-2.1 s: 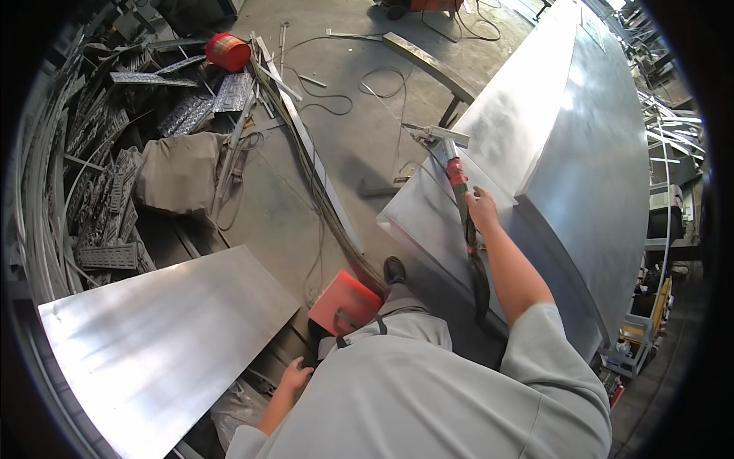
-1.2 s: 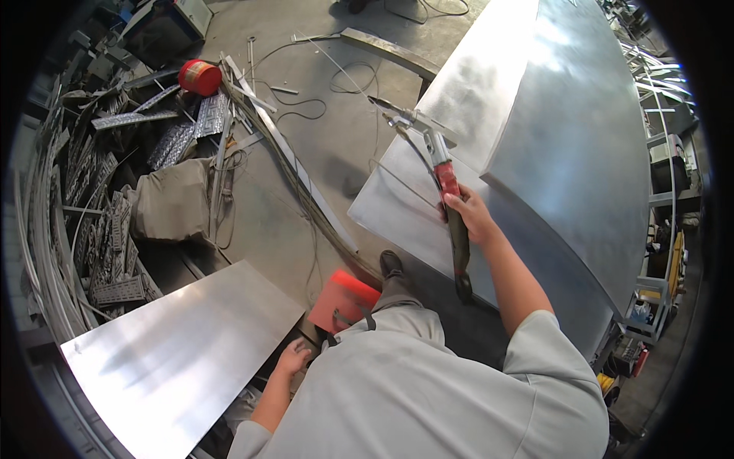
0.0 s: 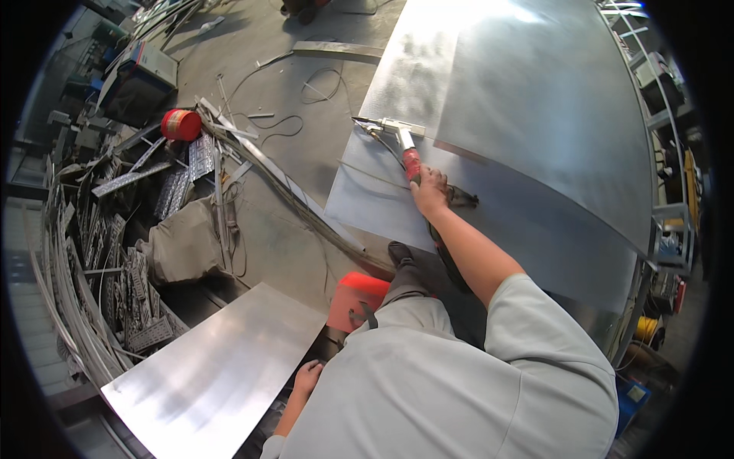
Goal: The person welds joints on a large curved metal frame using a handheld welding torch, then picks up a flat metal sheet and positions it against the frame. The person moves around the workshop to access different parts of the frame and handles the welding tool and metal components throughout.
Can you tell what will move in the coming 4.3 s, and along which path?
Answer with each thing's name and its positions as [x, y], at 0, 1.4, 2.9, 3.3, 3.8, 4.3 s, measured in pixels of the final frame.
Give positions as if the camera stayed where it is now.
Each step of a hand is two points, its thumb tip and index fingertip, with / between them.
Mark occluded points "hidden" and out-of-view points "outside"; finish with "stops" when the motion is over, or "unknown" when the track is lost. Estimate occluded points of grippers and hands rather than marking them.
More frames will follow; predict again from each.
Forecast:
welding torch with red handle: [407, 145] [427, 176] stops
left hand: [320, 365]/[316, 360] [492, 346]/[489, 337] [607, 304]/[604, 306] [608, 346]/[603, 343] [617, 336]/[613, 334] [623, 348]/[618, 346]
right hand: [412, 184]/[421, 167] [503, 393]/[499, 390] [592, 368]/[588, 370] [607, 381]/[604, 382] [609, 378]/[606, 379] [617, 372]/[614, 374]

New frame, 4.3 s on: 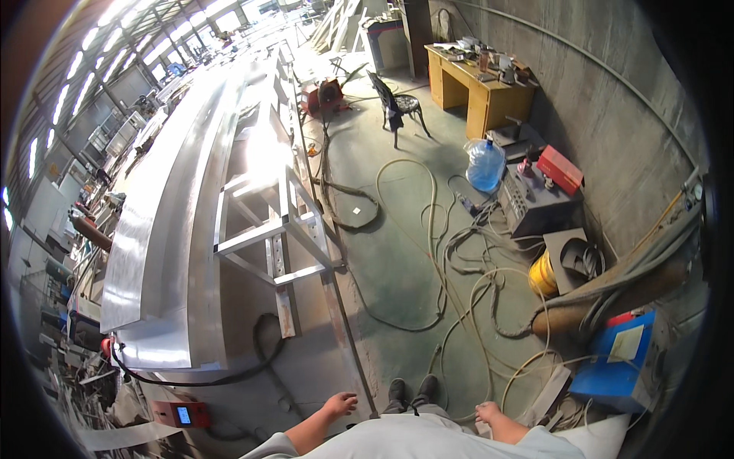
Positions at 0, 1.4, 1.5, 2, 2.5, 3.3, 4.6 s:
left hand: [355, 398]/[356, 395] [351, 246]/[351, 254] [349, 232]/[350, 242] [336, 173]/[338, 180] [303, 117]/[305, 121] [310, 102]/[312, 108] [347, 86]/[354, 88]
right hand: [475, 406]/[475, 410] [452, 206]/[453, 208] [443, 184]/[445, 188] [398, 119]/[399, 123] [367, 103]/[370, 107] [338, 83]/[340, 86] [335, 96]/[339, 99]

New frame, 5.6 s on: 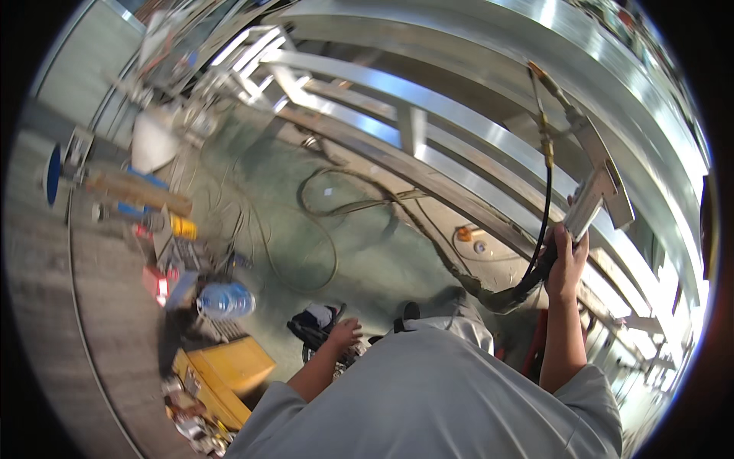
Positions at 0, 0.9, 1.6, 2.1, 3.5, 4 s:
silver welding torch with black taped handle and cable: [591, 197] [185, 84] [190, 99] [223, 88] [261, 77] [263, 77]
left hand: [354, 317]/[355, 319] [288, 144]/[298, 151] [207, 129]/[219, 133] [201, 123]/[208, 126] [219, 68]/[228, 63] [217, 69]/[228, 65]
right hand: [559, 225]/[563, 212] [232, 106]/[239, 101] [221, 102]/[220, 113] [245, 102]/[249, 110] [266, 103]/[277, 95] [267, 102]/[279, 95]

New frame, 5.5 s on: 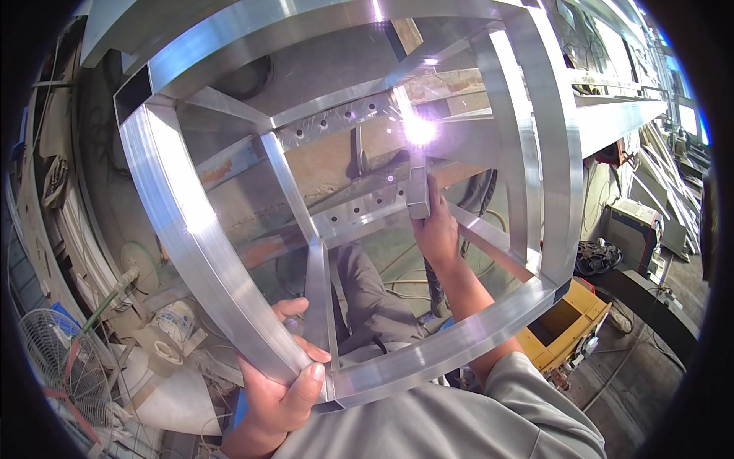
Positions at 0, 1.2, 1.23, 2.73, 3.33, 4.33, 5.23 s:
silver welding torch with black taped handle and cable: [419, 189] [422, 211] [422, 211] [423, 208] [421, 231] [350, 165] [338, 172]
left hand: [319, 366]/[265, 304] [318, 366]/[264, 304] [318, 366]/[263, 305] [316, 372]/[262, 310] [315, 367]/[268, 309] [320, 367]/[265, 323] [320, 369]/[272, 325]
right hand: [417, 210]/[434, 174] [419, 238]/[441, 198] [419, 236]/[440, 197] [423, 227]/[439, 195] [418, 256]/[436, 216] [350, 177]/[341, 173] [335, 195]/[336, 153]

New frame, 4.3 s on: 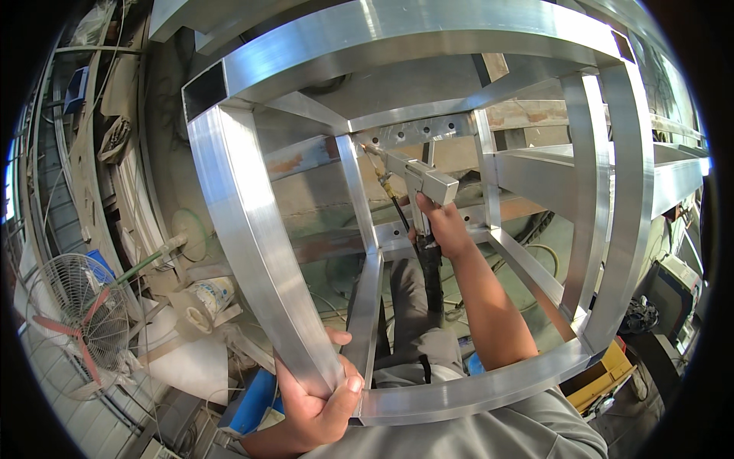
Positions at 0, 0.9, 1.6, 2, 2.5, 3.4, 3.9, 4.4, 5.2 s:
silver welding torch with black taped handle and cable: [422, 184] [409, 189] [394, 240] [420, 197] [403, 193] [452, 414] outside outside outside
left hand: [353, 381]/[311, 328] [352, 383]/[317, 332] [348, 379]/[305, 327] [352, 378]/[309, 328] [355, 377]/[316, 325] [281, 316]/[280, 283] [367, 441]/[406, 442] outside outside
right hand: [421, 196]/[412, 189] [402, 211]/[410, 169] [403, 264]/[401, 216] [412, 218]/[415, 179] [400, 214]/[404, 175] [434, 415]/[463, 405] unknown

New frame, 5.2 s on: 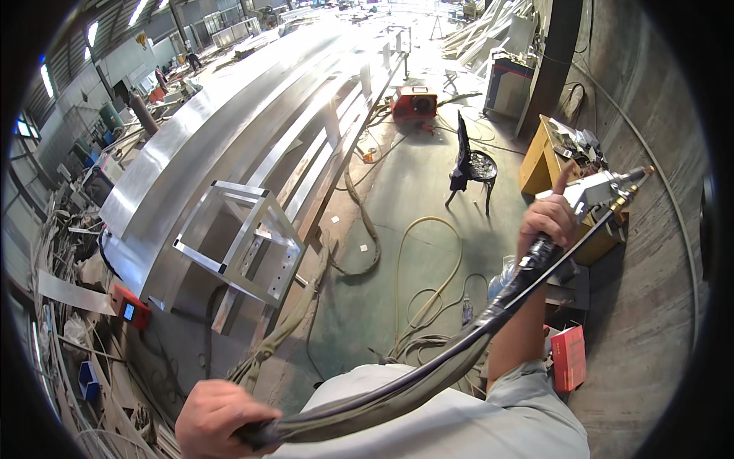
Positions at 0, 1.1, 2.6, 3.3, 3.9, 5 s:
silver welding torch with black taped handle and cable: [579, 201] [278, 186] [287, 274] [305, 336] [302, 338] [244, 320]
left hand: [288, 431]/[280, 407] [309, 359]/[308, 357] [248, 403]/[246, 400] [238, 389]/[243, 388] [241, 378]/[243, 381] [210, 381]/[214, 371]
right hand: [581, 210]/[576, 165] [316, 169]/[249, 194] [289, 279]/[256, 280] [304, 337]/[297, 333] [298, 336]/[295, 337] [242, 321]/[238, 324]

